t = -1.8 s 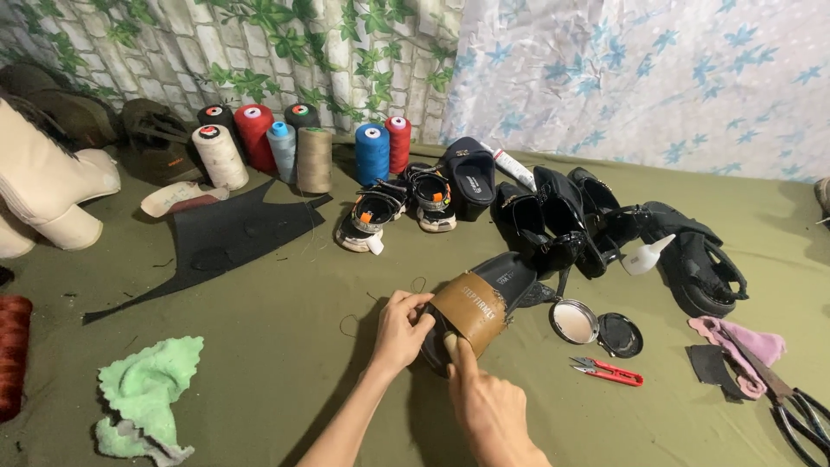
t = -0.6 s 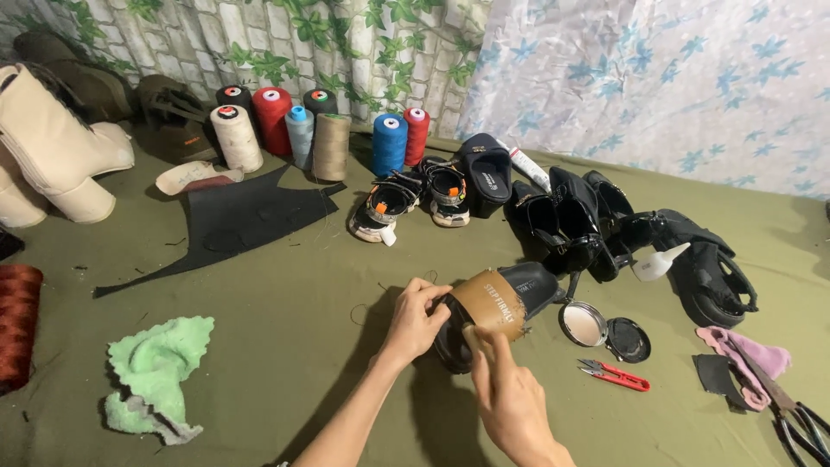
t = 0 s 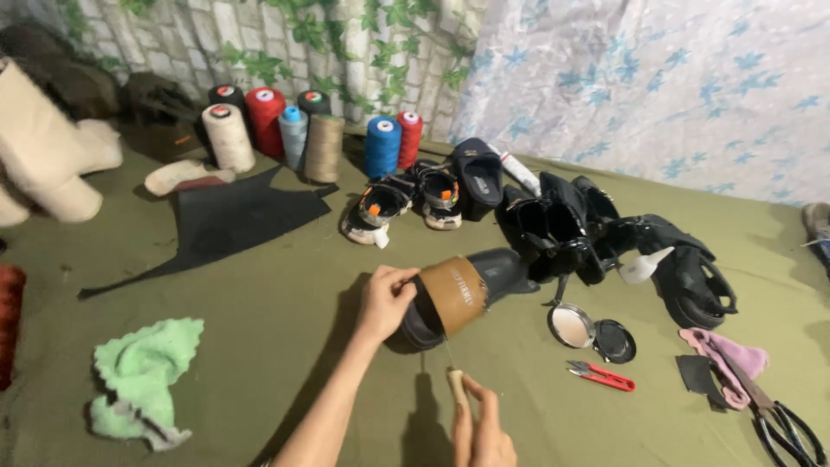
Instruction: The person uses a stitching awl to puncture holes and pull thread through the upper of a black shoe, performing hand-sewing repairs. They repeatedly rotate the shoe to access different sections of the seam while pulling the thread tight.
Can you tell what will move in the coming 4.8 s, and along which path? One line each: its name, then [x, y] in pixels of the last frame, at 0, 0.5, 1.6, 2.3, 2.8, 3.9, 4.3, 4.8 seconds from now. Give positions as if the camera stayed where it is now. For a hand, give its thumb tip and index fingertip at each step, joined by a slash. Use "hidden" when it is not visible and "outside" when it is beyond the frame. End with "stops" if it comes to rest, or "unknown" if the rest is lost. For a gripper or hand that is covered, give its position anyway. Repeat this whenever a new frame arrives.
black slide sandal with tan strap: [456, 297] [471, 301] [491, 329] [476, 315] [469, 312] [457, 308] [466, 312] [467, 313]
wooden-handled stitching awl: [458, 387] [537, 332] [536, 351] [519, 326] [508, 314] [493, 306] [504, 317] [505, 317]
strand of sewing thread: hidden hidden [352, 315] [393, 310] [428, 305] [364, 312] [371, 317] [379, 322]
left hand: [409, 285]/[416, 270] [428, 301]/[429, 260] [433, 319]/[431, 311] [398, 258]/[407, 260] [417, 297]/[417, 294] unknown
right hand: [465, 406]/[459, 381] [522, 347]/[516, 340] [516, 347]/[516, 361] [488, 332]/[509, 337] [479, 322]/[498, 322] [467, 314]/[492, 317] [477, 323]/[507, 338] [478, 325]/[506, 338]

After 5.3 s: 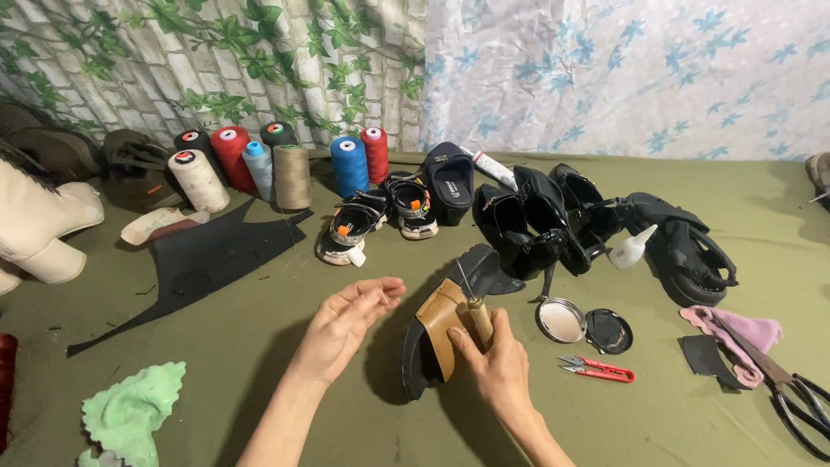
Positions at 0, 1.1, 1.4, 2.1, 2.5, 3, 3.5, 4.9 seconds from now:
wooden-handled stitching awl: [481, 322] [495, 332] [493, 332] [485, 321] [494, 308] [493, 267] [505, 256] [485, 342]
left hand: [377, 297]/[392, 293] [422, 302]/[431, 315] [422, 311]/[430, 317] [430, 350]/[414, 317] [414, 326]/[410, 313] [398, 301]/[403, 294] [408, 305]/[406, 307] [408, 316]/[398, 312]
right hand: [454, 331]/[482, 335] [467, 341]/[498, 353] [466, 341]/[497, 352] [460, 333]/[494, 345] [480, 320]/[499, 337] [478, 282]/[484, 300] [492, 267]/[484, 273] [491, 362]/[489, 345]

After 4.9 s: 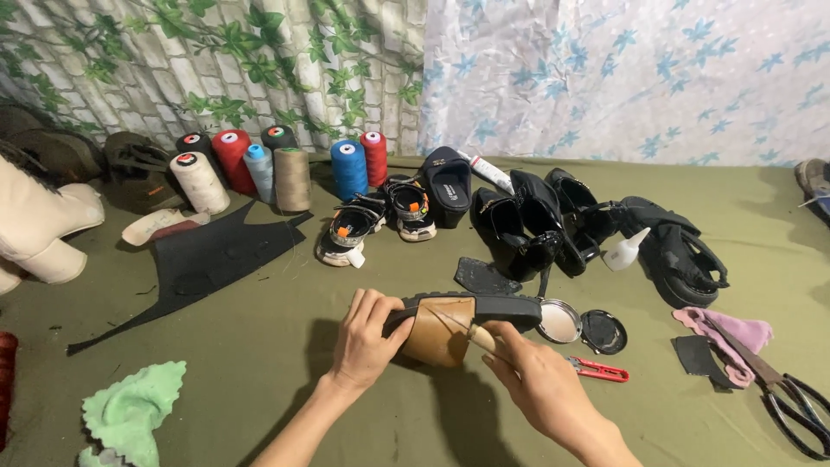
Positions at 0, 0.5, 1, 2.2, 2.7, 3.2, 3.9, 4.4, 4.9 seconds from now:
wooden-handled stitching awl: [484, 339] [468, 327] [465, 326] [466, 325] [465, 325] [465, 327] [467, 328] [472, 317] [467, 310]
left hand: [408, 314]/[398, 310] [390, 317]/[374, 327] [301, 339]/[294, 329] [389, 323]/[387, 310] [402, 311]/[403, 314] [396, 335]/[407, 329] [396, 328]/[401, 325] [393, 317]/[388, 331] [406, 296]/[409, 311]
right hand: [489, 359]/[487, 342] [470, 341]/[473, 324] [468, 341]/[475, 328] [467, 341]/[474, 328] [466, 341]/[477, 330] [467, 345]/[477, 331] [469, 344]/[478, 332] [477, 331]/[479, 313] [474, 317]/[469, 311]

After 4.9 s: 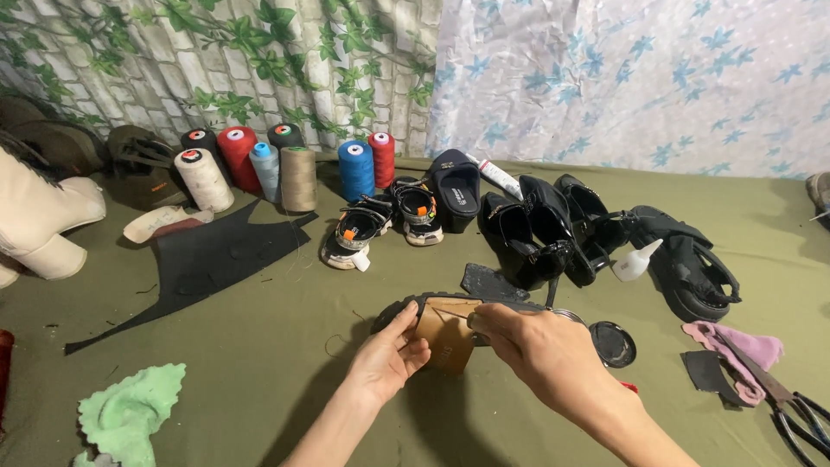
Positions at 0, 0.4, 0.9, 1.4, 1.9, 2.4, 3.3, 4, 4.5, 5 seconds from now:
wooden-handled stitching awl: [479, 322] [474, 315] [470, 316] [464, 325] [470, 329] [462, 321] [467, 317] [464, 310] [460, 308] [448, 292]
left hand: [414, 304]/[416, 319] [416, 310]/[415, 316] [411, 324]/[401, 326] [399, 302]/[410, 318] [426, 312]/[426, 317] [426, 318]/[434, 321] stops
right hand: [485, 331]/[479, 323] [481, 327]/[475, 314] [481, 334]/[473, 314] [472, 348]/[467, 320] [479, 350]/[473, 323] [466, 331]/[475, 316] [478, 327]/[465, 307] [470, 313]/[485, 321] [471, 314]/[484, 312] [454, 283]/[477, 292]

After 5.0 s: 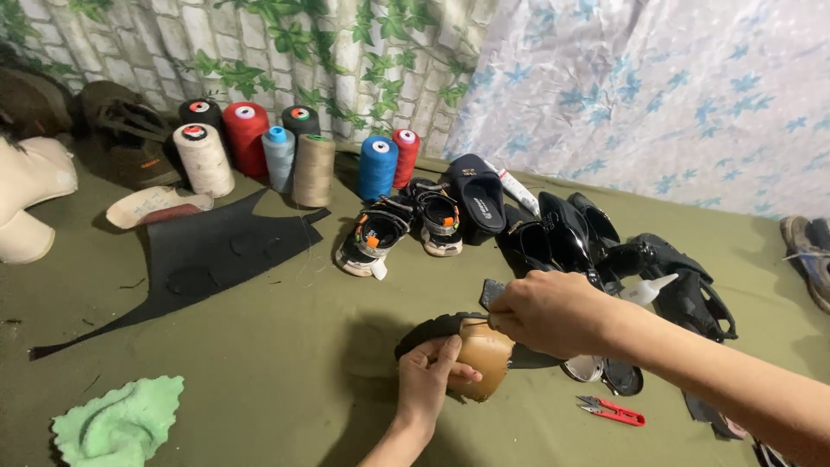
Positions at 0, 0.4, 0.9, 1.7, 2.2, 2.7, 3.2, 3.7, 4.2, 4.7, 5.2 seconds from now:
black slide sandal with tan strap: [482, 352] [477, 351] [481, 355] [491, 359] [485, 359] [484, 368] [494, 367] [496, 357] [443, 292] [468, 333] [455, 327]
wooden-handled stitching awl: [497, 320] [490, 317] [494, 321] [535, 357] [510, 346] [506, 358] [523, 354] [587, 328] [576, 391] [542, 414] [515, 391]
left hand: [456, 337]/[468, 346] [455, 338]/[472, 350] [456, 341]/[471, 351] [463, 349]/[467, 358] [456, 350]/[461, 345] [467, 345]/[459, 372] [470, 340]/[457, 369] [460, 323]/[450, 356] [392, 287]/[386, 293] [418, 331]/[421, 339] [400, 322]/[398, 324]
right hand: [503, 312]/[530, 325] [492, 309]/[518, 321] [492, 312]/[509, 329] [535, 354]/[563, 376] [533, 352]/[534, 355] [539, 371]/[534, 374] [527, 355]/[544, 364] [598, 353]/[587, 318] [579, 401]/[570, 375] [542, 431]/[538, 402] [516, 407]/[513, 379]

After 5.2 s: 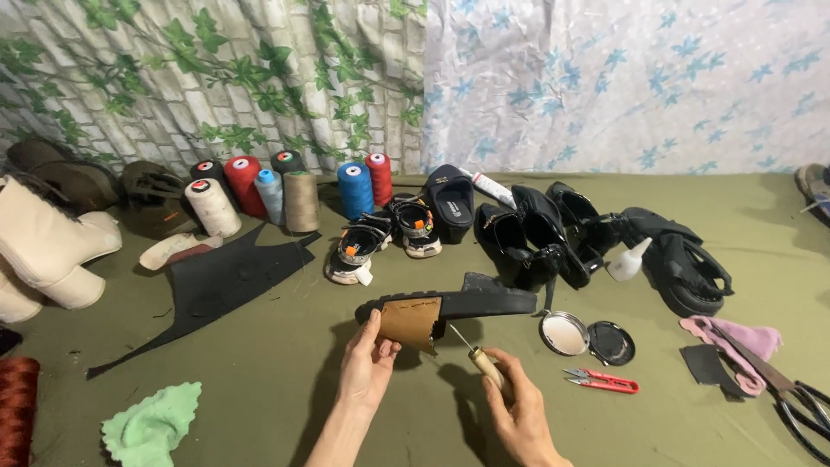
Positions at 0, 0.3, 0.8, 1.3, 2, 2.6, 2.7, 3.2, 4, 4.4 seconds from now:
black slide sandal with tan strap: [428, 315] [431, 315] [448, 326] [436, 322] [430, 324] [428, 344] [424, 347] [405, 330] [373, 328] [381, 332]
wooden-handled stitching awl: [488, 366] [479, 352] [476, 349] [478, 343] [478, 335] [473, 322] [475, 328] [452, 350] [490, 343] hidden
left hand: [376, 316]/[376, 318] [387, 302]/[390, 311] [406, 311]/[412, 312] [325, 252]/[330, 245] [371, 327]/[398, 314] [388, 310]/[396, 311] [384, 312]/[391, 315] [370, 298]/[384, 293] [342, 296]/[345, 291] [361, 299]/[363, 295]
right hand: [488, 381]/[485, 356] [481, 373]/[476, 346] [485, 353]/[469, 342] [491, 345]/[468, 335] [493, 329]/[470, 336] [487, 318]/[472, 324] [489, 323]/[473, 327] [456, 358]/[448, 344] [494, 355]/[493, 340] [473, 337]/[460, 323]

